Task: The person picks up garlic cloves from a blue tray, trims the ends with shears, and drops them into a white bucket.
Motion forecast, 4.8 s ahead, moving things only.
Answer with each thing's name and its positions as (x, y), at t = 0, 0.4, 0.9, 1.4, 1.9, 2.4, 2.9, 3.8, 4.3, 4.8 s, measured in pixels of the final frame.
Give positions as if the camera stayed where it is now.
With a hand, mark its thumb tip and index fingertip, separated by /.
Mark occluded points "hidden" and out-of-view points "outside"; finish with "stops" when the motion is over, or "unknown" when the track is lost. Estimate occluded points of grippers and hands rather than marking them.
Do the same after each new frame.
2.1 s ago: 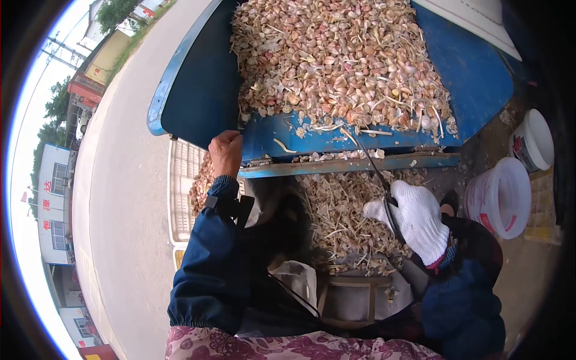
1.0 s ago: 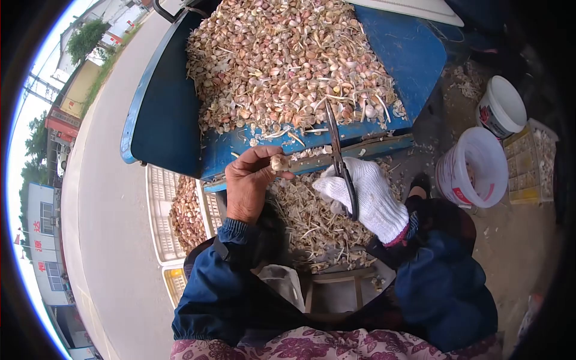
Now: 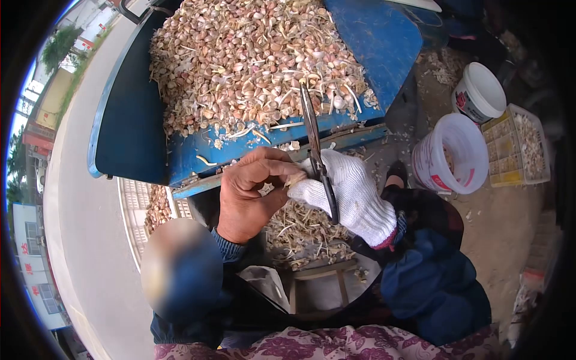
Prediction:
black-handled metal shears: (317, 157) (321, 157) (324, 156) (314, 174) (454, 131) (480, 161) (306, 160) (275, 196) (282, 198) (285, 189)
pale garlic clove with loose skin: (295, 179) (296, 188) (300, 196) (299, 200) (424, 136) hidden hidden hidden hidden hidden
left hand: (290, 190)/(297, 172) (290, 199)/(295, 177) (291, 195)/(298, 184) (294, 207)/(300, 196) (246, 157)/(248, 156) (180, 132)/(180, 127) (198, 146)/(195, 148) (238, 178)/(236, 173) (178, 141)/(181, 138) (197, 116)/(194, 105)
right hand: (291, 193)/(304, 173) (294, 199)/(308, 184) (303, 204)/(306, 197) (299, 209)/(315, 193) (423, 143)/(428, 137) (479, 149)/(477, 154) (285, 181)/(306, 185) (262, 224)/(297, 208) (277, 198)/(283, 226) (274, 201)/(289, 223)

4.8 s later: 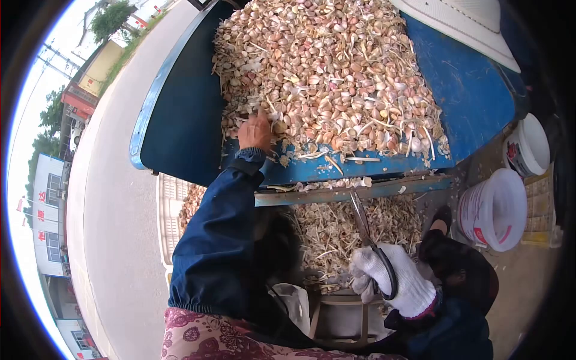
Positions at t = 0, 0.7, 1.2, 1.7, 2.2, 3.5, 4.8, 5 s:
black-handled metal shears: (368, 241) (361, 242) (365, 245) (359, 243) (371, 245) (375, 250) stops
left hand: (263, 124)/(261, 111) (231, 116)/(234, 117) (252, 127)/(250, 129) (320, 221)/(328, 209) (325, 228)/(330, 223) (292, 147)/(288, 142) (318, 147)/(312, 145) (315, 144)/(311, 140)
right hand: (357, 253)/(362, 273) (348, 256)/(352, 267) (344, 260)/(355, 267) (341, 281)/(380, 258) (356, 252)/(362, 272) (356, 265)/(372, 276) stops

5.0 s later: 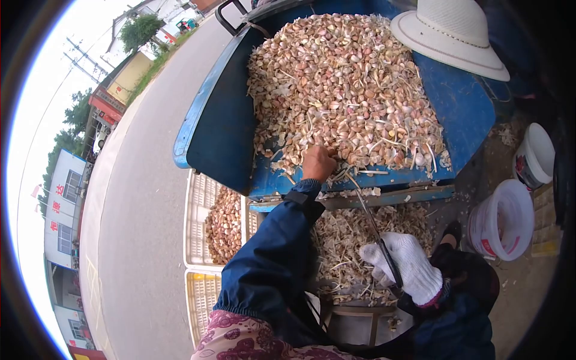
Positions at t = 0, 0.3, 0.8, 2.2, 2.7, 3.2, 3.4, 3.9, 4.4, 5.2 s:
black-handled metal shears: (379, 239) (385, 238) (373, 226) (381, 241) (370, 232) (379, 236) (390, 231) (388, 229) (389, 228) (386, 224)
pinkish garlic clove: hidden hidden hidden hidden (341, 202) (330, 206) hidden hidden hidden hidden
left hand: (333, 159)/(331, 156) (333, 165)/(330, 163) (348, 202)/(347, 192) (321, 158)/(318, 158) (341, 206)/(342, 199) (325, 213)/(328, 205) (238, 199)/(236, 199) (282, 162)/(284, 157) (277, 167)/(277, 166) (287, 163)/(287, 158)
right hand: (361, 250)/(376, 264) (363, 245)/(387, 254) (358, 251)/(390, 244) (367, 250)/(376, 264) (354, 259)/(387, 250) (361, 246)/(384, 251) (370, 238)/(395, 246) (368, 238)/(393, 243) (374, 236)/(393, 244) (367, 235)/(395, 240)

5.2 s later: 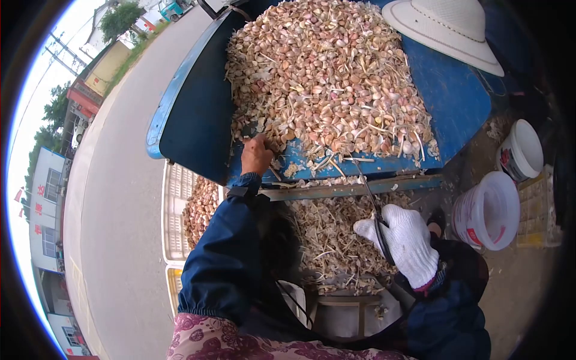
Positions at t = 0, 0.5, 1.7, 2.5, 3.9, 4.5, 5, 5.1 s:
black-handled metal shears: (377, 215) (381, 218) (386, 217) (385, 216) (389, 217) (392, 217) (388, 217) (381, 217)
left hand: (267, 150)/(266, 144) (267, 153)/(265, 147) (277, 160)/(275, 160) (267, 141)/(271, 136) (278, 147)/(278, 150) (271, 148)/(270, 146) (282, 162)/(281, 153) (281, 162)/(280, 155)
right hand: (358, 228)/(386, 232) (365, 226)/(388, 232) (370, 226)/(388, 230) (367, 226)/(387, 237) (366, 230)/(399, 231) (369, 231)/(400, 232) (368, 231)/(398, 231) (363, 231)/(391, 231)

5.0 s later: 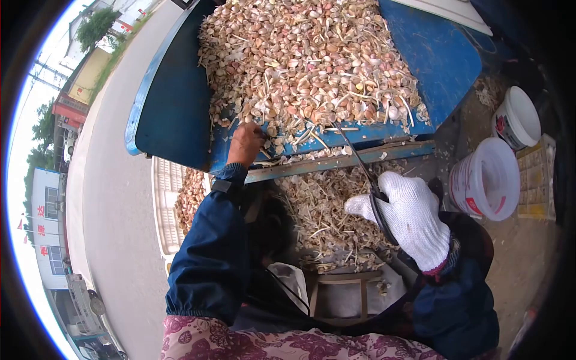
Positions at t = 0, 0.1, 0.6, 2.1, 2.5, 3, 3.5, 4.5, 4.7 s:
black-handled metal shears: (373, 188) (366, 188) (332, 190) (369, 183) (368, 186) (373, 178) (372, 174) (400, 173) (401, 171)
left hand: (262, 140)/(260, 131) (261, 141)/(259, 133) (302, 171)/(298, 161) (274, 127)/(273, 121) (277, 126)/(277, 119) (254, 136)/(258, 130) (207, 170)/(202, 172) (279, 135)/(280, 130) (269, 110)/(270, 106)
right hand: (352, 205)/(386, 203) (347, 205)/(380, 204) (324, 222)/(360, 205) (350, 186)/(355, 213) (345, 196)/(360, 209) (349, 191)/(363, 202) (353, 182)/(366, 204) (378, 186)/(391, 203) (378, 183)/(395, 203)

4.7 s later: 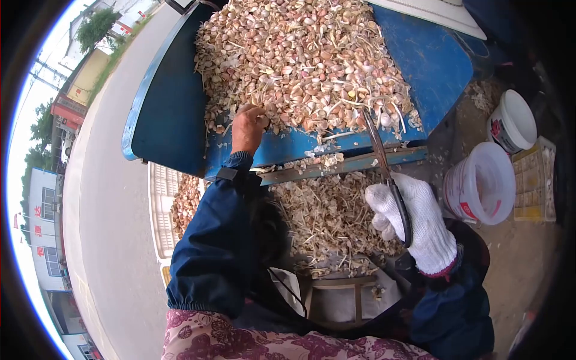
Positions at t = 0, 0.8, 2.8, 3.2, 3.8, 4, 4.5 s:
black-handled metal shears: (388, 178) (353, 194) (340, 225) (339, 223) (344, 216) (344, 214) (342, 206)
plump tan garlic clove: (263, 121) (276, 155) (310, 199) hidden hidden hidden hidden
small pinkish garlic clove: hidden hidden (261, 145) (261, 145) (263, 141) (286, 150) (320, 180)
left hand: (262, 118)/(264, 114) (256, 130)/(259, 124) (317, 214)/(323, 176) (250, 155)/(251, 151) (264, 141)/(263, 140) (283, 152)/(284, 152) (314, 186)/(320, 176)
right hand: (365, 191)/(382, 210) (335, 204)/(357, 213) (323, 244)/(349, 241) (337, 214)/(342, 246) (329, 223)/(349, 248) (324, 231)/(353, 233) (327, 239)/(363, 222)

